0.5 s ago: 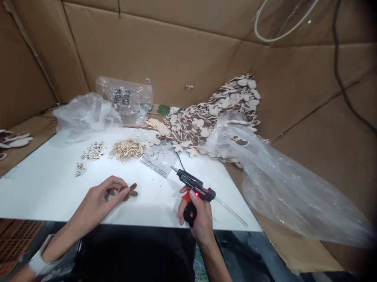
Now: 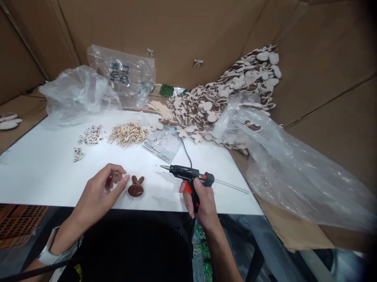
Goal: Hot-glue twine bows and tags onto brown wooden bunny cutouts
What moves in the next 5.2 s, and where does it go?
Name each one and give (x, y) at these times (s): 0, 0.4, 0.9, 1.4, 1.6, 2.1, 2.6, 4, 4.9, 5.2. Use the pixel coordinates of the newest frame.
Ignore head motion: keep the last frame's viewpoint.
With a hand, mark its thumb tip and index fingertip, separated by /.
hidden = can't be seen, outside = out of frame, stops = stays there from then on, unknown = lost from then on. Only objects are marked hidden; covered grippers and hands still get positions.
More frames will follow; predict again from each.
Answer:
black hot glue gun: (190, 176) (176, 185) (168, 191) (165, 192) (165, 191) (165, 191) (166, 192) (176, 183) (186, 176) (187, 175)
brown bunny cutout: (136, 188) (136, 189) (135, 188) (133, 187) (134, 187) (134, 187) (133, 189) (129, 177) (141, 181) (141, 180)
left hand: (130, 176)/(125, 176) (136, 190)/(141, 177) (136, 194)/(138, 175) (139, 193)/(139, 180) (139, 194)/(139, 180) (139, 193)/(138, 182) (137, 195)/(136, 183) (133, 183)/(128, 172) (135, 175)/(133, 157) (113, 140)/(110, 134)
right hand: (194, 176)/(178, 192) (177, 184)/(171, 200) (163, 192)/(165, 206) (159, 194)/(160, 206) (159, 193)/(160, 206) (160, 193)/(163, 209) (161, 194)/(172, 213) (172, 185)/(167, 199) (185, 176)/(173, 189) (187, 176)/(173, 189)

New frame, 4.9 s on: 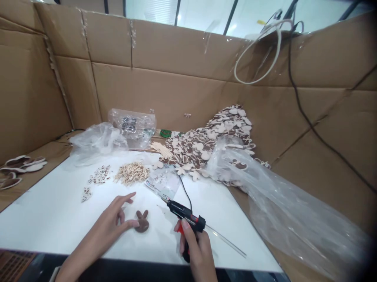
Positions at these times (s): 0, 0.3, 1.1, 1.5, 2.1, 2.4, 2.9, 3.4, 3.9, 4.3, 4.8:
black hot glue gun: (185, 217) (186, 216) (185, 217) (188, 217) (178, 200) (171, 195) (171, 200) (169, 196) (165, 198) stops
twine bow: hidden hidden (127, 169) (127, 179) (143, 212) (144, 215) (142, 221) (143, 214) stops
left hand: (136, 216)/(135, 196) (120, 180)/(117, 174) (128, 171)/(126, 167) (129, 177)/(126, 173) (139, 209)/(141, 211) (142, 212)/(143, 216) (138, 221)/(141, 215) (139, 213)/(141, 214) (140, 211)/(138, 215) stops
right hand: (183, 216)/(173, 233) (184, 217)/(174, 234) (181, 217)/(173, 234) (178, 214)/(172, 232) (153, 209)/(157, 213) (147, 209)/(152, 210) (145, 215)/(146, 218) (146, 209)/(151, 211) (145, 211)/(149, 211) (145, 212)/(148, 212) (145, 212)/(147, 213)

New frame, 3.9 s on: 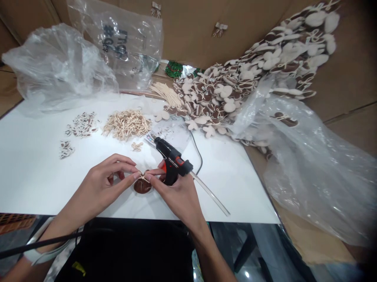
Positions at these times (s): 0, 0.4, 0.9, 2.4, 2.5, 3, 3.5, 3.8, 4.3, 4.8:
black hot glue gun: (173, 158) (171, 158) (170, 159) (165, 167) stops
twine bow: (143, 178) (142, 179) (142, 178) (150, 178) (150, 178) (150, 179) (150, 179) (149, 179) (148, 179) (146, 179)
left hand: (139, 173)/(138, 176) (137, 174)/(136, 178) (138, 174)/(136, 176) (139, 178)/(143, 177) (139, 177)/(143, 177) (139, 176)/(142, 177) (143, 175)/(144, 179) (138, 179)/(142, 179) (134, 178)/(140, 180) (130, 174)/(129, 177)
right hand: (146, 173)/(152, 172) (146, 174)/(150, 173) (146, 174)/(149, 174) (146, 186)/(157, 172) stops

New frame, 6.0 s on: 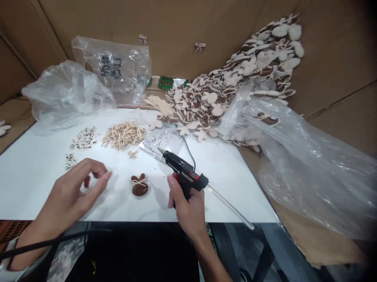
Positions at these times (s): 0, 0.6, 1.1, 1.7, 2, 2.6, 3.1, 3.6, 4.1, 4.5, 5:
black hot glue gun: (184, 172) (183, 192) (177, 186) (177, 186) (177, 186) (174, 185) stops
left hand: (109, 176)/(106, 176) (140, 193)/(145, 188) (141, 193)/(144, 182) (140, 192)/(142, 182) (140, 191)/(144, 181) (140, 191)/(144, 184) stops
right hand: (167, 174)/(167, 192) (181, 186)/(188, 222) (172, 181)/(179, 212) (172, 181)/(179, 212) (172, 182)/(180, 213) (169, 181)/(179, 214) stops

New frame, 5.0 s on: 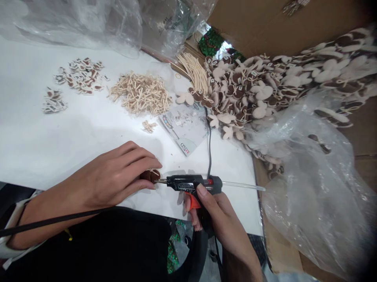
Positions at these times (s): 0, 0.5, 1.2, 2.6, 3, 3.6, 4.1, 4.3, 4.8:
black hot glue gun: (193, 185) (195, 184) (195, 185) (196, 187) (196, 187) (197, 187) (197, 187) (197, 187) (204, 186)
right hand: (194, 181)/(185, 214) (196, 181)/(187, 217) (197, 181)/(187, 216) (196, 183)/(193, 222) (196, 184)/(190, 219) (197, 183)/(191, 219) (197, 184)/(191, 217) (197, 184)/(190, 216) (206, 184)/(197, 221)

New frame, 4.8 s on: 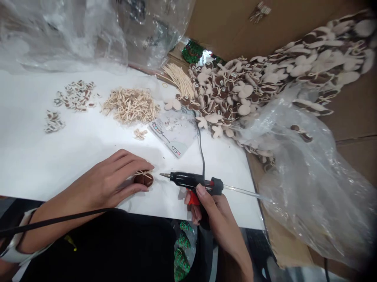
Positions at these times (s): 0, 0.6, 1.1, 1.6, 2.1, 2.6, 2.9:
black hot glue gun: (195, 184) (212, 182) (219, 180) (218, 180) (217, 180) (218, 181) (184, 169)
tiny brown and white tag: hidden hidden hidden hidden (57, 96) (112, 149) (138, 180)
left hand: (145, 183)/(153, 170) (123, 161)/(131, 141) (23, 87)/(33, 91) (53, 93)/(57, 91) (54, 93)/(53, 94) (111, 150)/(101, 143) (134, 175)/(128, 172)
right hand: (195, 182)/(193, 219) (217, 181)/(194, 202) (222, 179)/(198, 197) (221, 179)/(200, 207) (220, 179)/(197, 198) (198, 182)/(190, 204) (145, 189)/(161, 194)

